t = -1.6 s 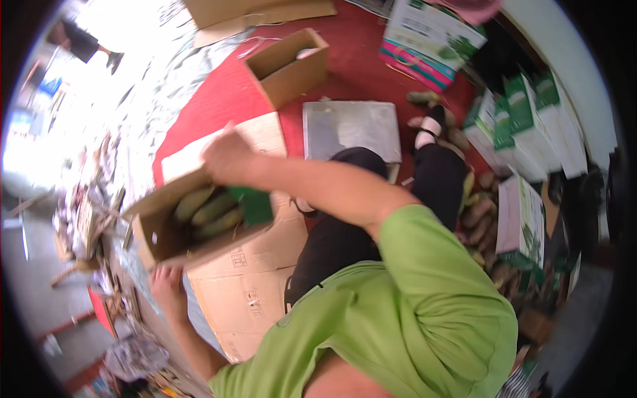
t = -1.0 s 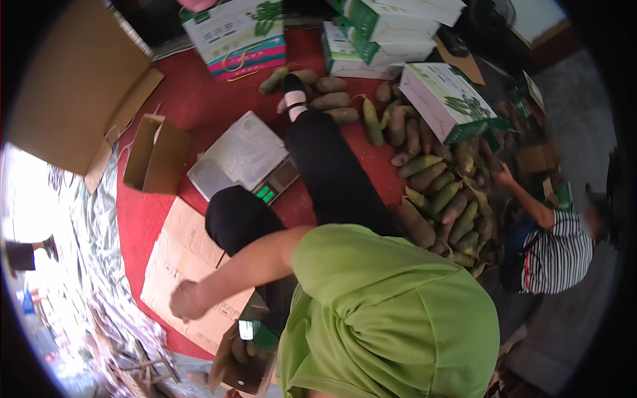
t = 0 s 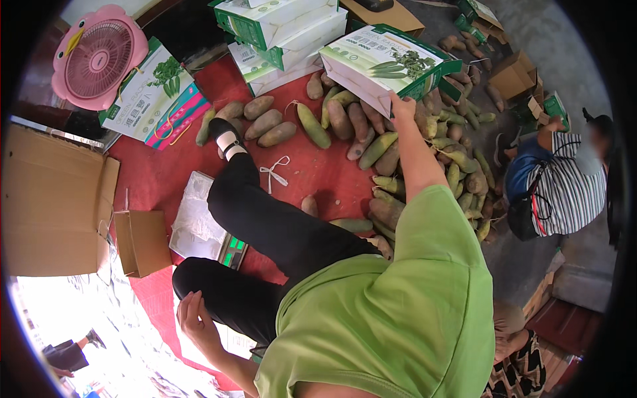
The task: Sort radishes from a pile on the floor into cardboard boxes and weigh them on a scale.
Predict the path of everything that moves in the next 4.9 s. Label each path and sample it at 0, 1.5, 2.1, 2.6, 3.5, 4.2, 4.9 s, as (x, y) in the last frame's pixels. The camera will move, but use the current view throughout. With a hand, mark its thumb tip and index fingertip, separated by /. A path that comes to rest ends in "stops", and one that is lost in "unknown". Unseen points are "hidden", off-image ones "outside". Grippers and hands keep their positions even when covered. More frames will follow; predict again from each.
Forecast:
green and white radish gift box: (388, 68) (379, 70) (379, 69) (384, 73) (283, 82) (125, 210) (167, 241)
left hand: (199, 301)/(198, 295) (202, 278)/(201, 271) (202, 271)/(201, 265) (199, 272)/(198, 265) (177, 256)/(175, 251) (153, 274)/(119, 283) (171, 280)/(170, 279)
right hand: (390, 92)/(405, 97) (427, 79)/(431, 78) (422, 72)/(434, 65) (424, 74)/(432, 65) (222, 2)/(216, 2) (101, 180)/(93, 186) (201, 169)/(193, 173)

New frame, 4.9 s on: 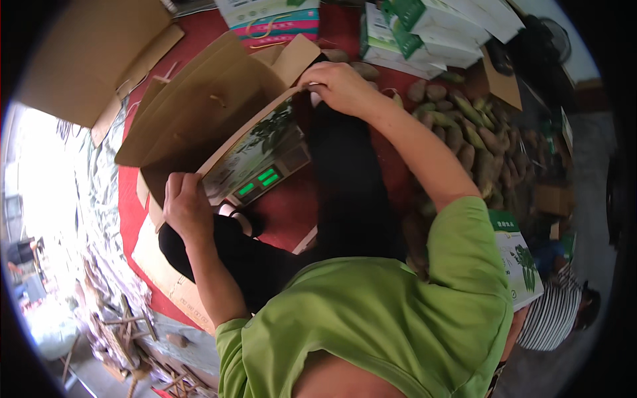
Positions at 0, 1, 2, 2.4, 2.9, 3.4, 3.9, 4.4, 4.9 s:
green and white radish gift box: (224, 134) (232, 112) (233, 131) (226, 128) (229, 119) (231, 118) (234, 112) (229, 114) (227, 117)
plump brown radish: hidden (379, 187) (384, 171) (369, 47) (248, 121) hidden hidden hidden hidden
long green-brown radish: (432, 184) (432, 184) (432, 184) (432, 184) (432, 184) (432, 184) (432, 184) (417, 189) (412, 181)
left hand: (198, 180)/(198, 179) (196, 182)/(201, 161) (199, 192)/(206, 170) (204, 192)/(209, 171) (200, 193)/(207, 171) (198, 192)/(204, 170) (190, 195)/(200, 170) (190, 190)/(194, 170) (184, 199)/(193, 171)
right hand: (315, 88)/(303, 85) (378, 201)/(380, 196) (381, 188)/(394, 169) (372, 81)/(382, 32) (272, 125)/(248, 113) (271, 117)/(261, 113) (394, 131)/(395, 126) (438, 182)/(442, 182) (425, 172)/(438, 169)

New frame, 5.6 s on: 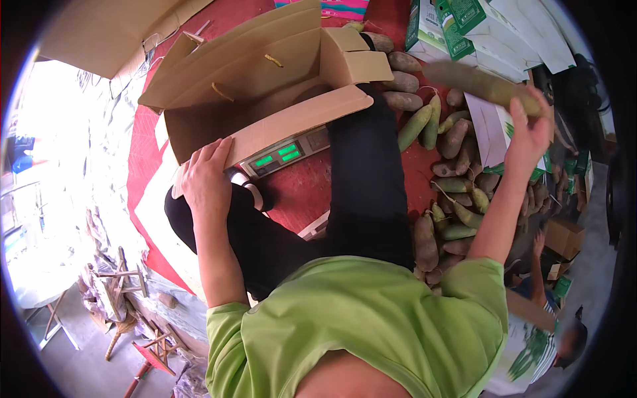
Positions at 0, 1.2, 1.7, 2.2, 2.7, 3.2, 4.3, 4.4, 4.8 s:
green and white radish gift box: (261, 98) (269, 96) (268, 96) (255, 100) (249, 100) (261, 98) (251, 106) (250, 106) (246, 109)
long green-brown radish: (480, 86) hidden (288, 103) (288, 103) hidden hidden hidden hidden hidden
bright green radish: (415, 127) (415, 127) (417, 119) (422, 37) (256, 87) (262, 105) stops
dark green radish: hidden (421, 190) (421, 190) (421, 190) (421, 190) (421, 190) (430, 160) (434, 152) (337, 51)
right hand: (513, 99)/(527, 87) (409, 136)/(413, 138) (401, 133)/(410, 136) (430, 82)/(436, 44) (304, 74)/(277, 56) (426, 129)/(429, 122) (432, 182)/(439, 168) (436, 175)/(442, 159) (365, 77)/(353, 32)

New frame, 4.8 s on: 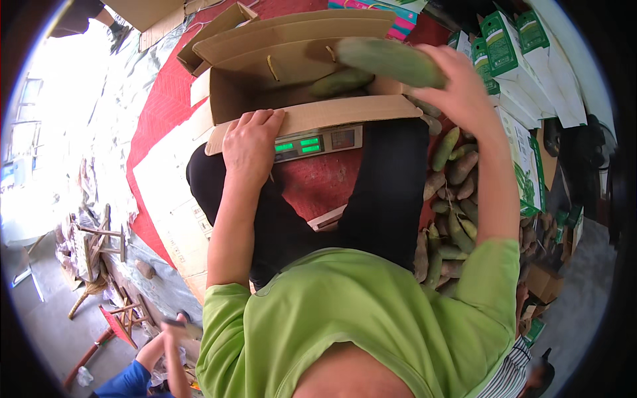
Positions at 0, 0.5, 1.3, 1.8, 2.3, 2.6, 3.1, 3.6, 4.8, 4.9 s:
green and white radish gift box: (304, 88) (310, 86) (316, 83) (314, 82) (307, 85) (302, 83) (316, 82) (320, 85) (315, 78) (314, 80)
dark green radish: (390, 63) (349, 75) stops
large brown radish: (421, 257) (421, 257) (416, 254) (416, 246) (455, 168) (458, 59) (330, 89) stops
medium brown radish: (433, 185) (433, 185) (433, 185) (433, 185) (433, 185) (433, 185) (433, 185) (433, 185) (442, 156) (453, 138)
left hand: (270, 129)/(280, 111) (259, 128)/(277, 110) (259, 128)/(277, 109) (268, 127)/(279, 110) (274, 130)/(282, 113) (274, 132)/(282, 114) (263, 130)/(281, 109) (254, 130)/(276, 109) (265, 131)/(281, 114) (267, 131)/(282, 114)
right hand: (421, 92)/(422, 52) (367, 61)/(365, 34) (409, 253)/(424, 242) (409, 255)/(425, 241) (448, 177)/(470, 153) (449, 84)/(475, 35) (356, 65)/(351, 31) (436, 169)/(442, 167) (435, 166)/(442, 161) (446, 151)/(457, 139)

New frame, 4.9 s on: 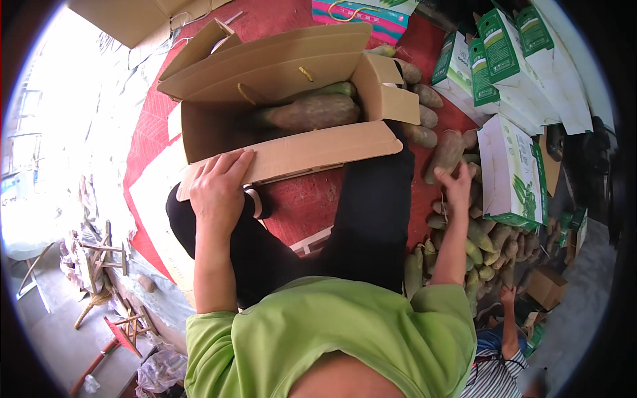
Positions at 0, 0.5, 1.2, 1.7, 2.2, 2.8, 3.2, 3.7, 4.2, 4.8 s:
green and white radish gift box: (281, 111) (278, 104) (285, 99) (276, 91) (273, 98) (279, 104) (277, 104) (283, 101) (281, 88) (273, 87)
medium brown radish: (445, 156) (288, 77) hidden hidden hidden (253, 133) stops
olive green radish: (475, 232) (475, 232) (475, 232) (470, 227) (469, 228) (465, 210) (425, 109) (262, 125) stops
green radish with long root: hidden hidden (456, 250) (456, 250) (456, 250) (456, 250) (456, 250) (456, 250) (456, 250) (444, 240)
left hand: (235, 172)/(249, 153) (236, 170)/(250, 148) (235, 160)/(247, 145) (228, 164)/(244, 145) (227, 170)/(245, 146) (245, 173)/(254, 156) (250, 172)/(258, 156) (242, 170)/(255, 152) (243, 161)/(255, 145) (238, 163)/(251, 144)
right hand: (437, 170)/(451, 154) (324, 108)/(317, 54) (416, 185)/(419, 179) (472, 236)/(477, 226) (477, 243)/(482, 237) (466, 232)/(479, 222) (455, 143)/(469, 106) (414, 116)/(424, 99) (404, 231)/(407, 229) (448, 245)/(451, 240)

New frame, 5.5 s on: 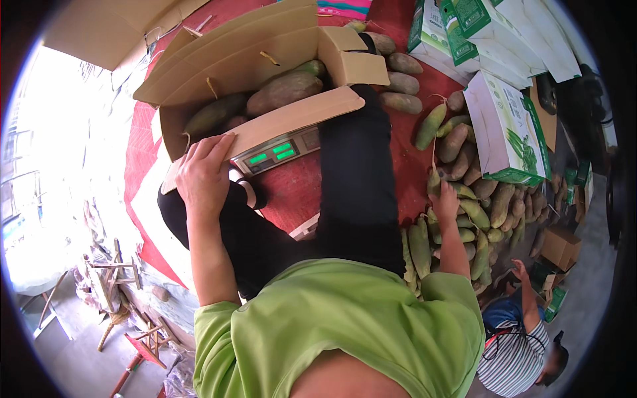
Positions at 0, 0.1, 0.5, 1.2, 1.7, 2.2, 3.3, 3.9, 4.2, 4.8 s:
olive green radish: (214, 114) (214, 114) (214, 114) (214, 114) (214, 114) (214, 114) (184, 108) (457, 88) (466, 166) (461, 161)
green radish with long root: (434, 183) (433, 162) (429, 49) (411, 180) stops
left hand: (224, 156)/(230, 135) (226, 156)/(231, 136) (229, 149)/(231, 136) outside outside (142, 325)/(92, 330) (125, 211)/(125, 155) (139, 146)/(148, 126) (159, 123)/(169, 108) (183, 139)/(181, 131)
right hand: (433, 197)/(443, 181) (431, 176)/(442, 156) (423, 63)/(439, 36) (440, 184)/(443, 184) (364, 40)/(358, 27) (298, 95)/(283, 76) (206, 120)/(189, 105) (456, 94)/(474, 71) (453, 181)/(467, 173) (427, 175)/(428, 171)

